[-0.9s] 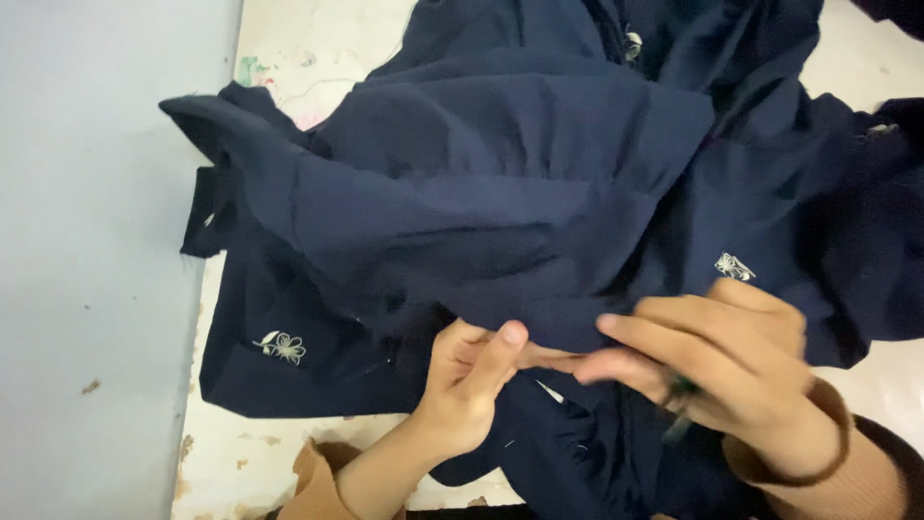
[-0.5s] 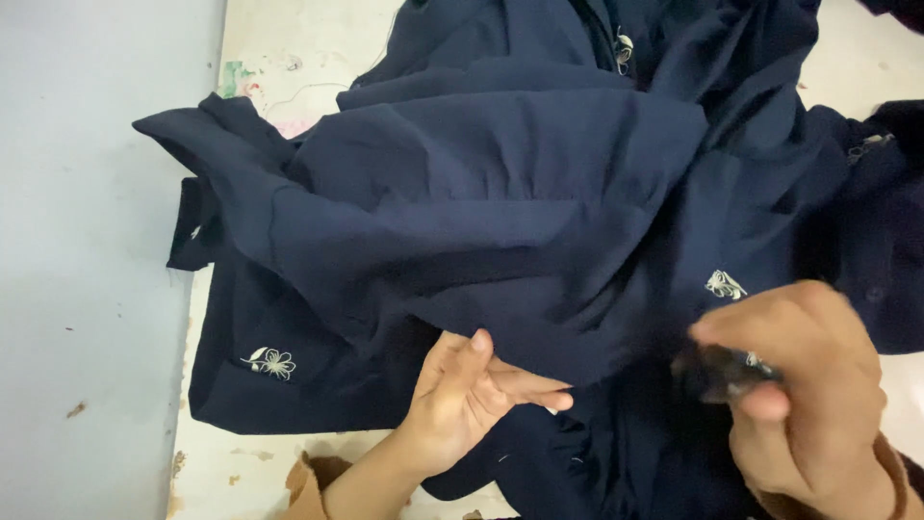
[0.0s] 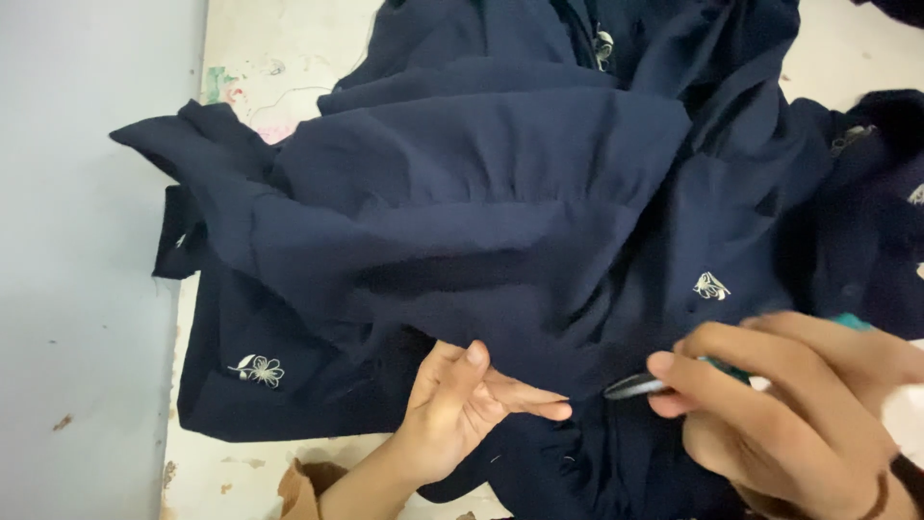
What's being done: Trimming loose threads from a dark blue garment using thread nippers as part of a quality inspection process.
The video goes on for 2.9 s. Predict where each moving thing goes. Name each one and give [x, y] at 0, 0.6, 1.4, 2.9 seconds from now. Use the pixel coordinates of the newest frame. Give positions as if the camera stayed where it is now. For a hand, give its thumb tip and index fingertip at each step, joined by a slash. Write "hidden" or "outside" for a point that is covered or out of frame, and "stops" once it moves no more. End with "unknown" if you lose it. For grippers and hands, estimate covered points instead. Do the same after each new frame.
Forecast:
thread nippers: [693, 374] [610, 408] [582, 461] [638, 346]
left hand: [480, 349]/[498, 417] [514, 364]/[506, 403] [515, 360]/[535, 374] [516, 367]/[531, 358]
right hand: [675, 351]/[657, 358] [628, 376]/[592, 337] [540, 389]/[544, 384] [592, 386]/[581, 315]

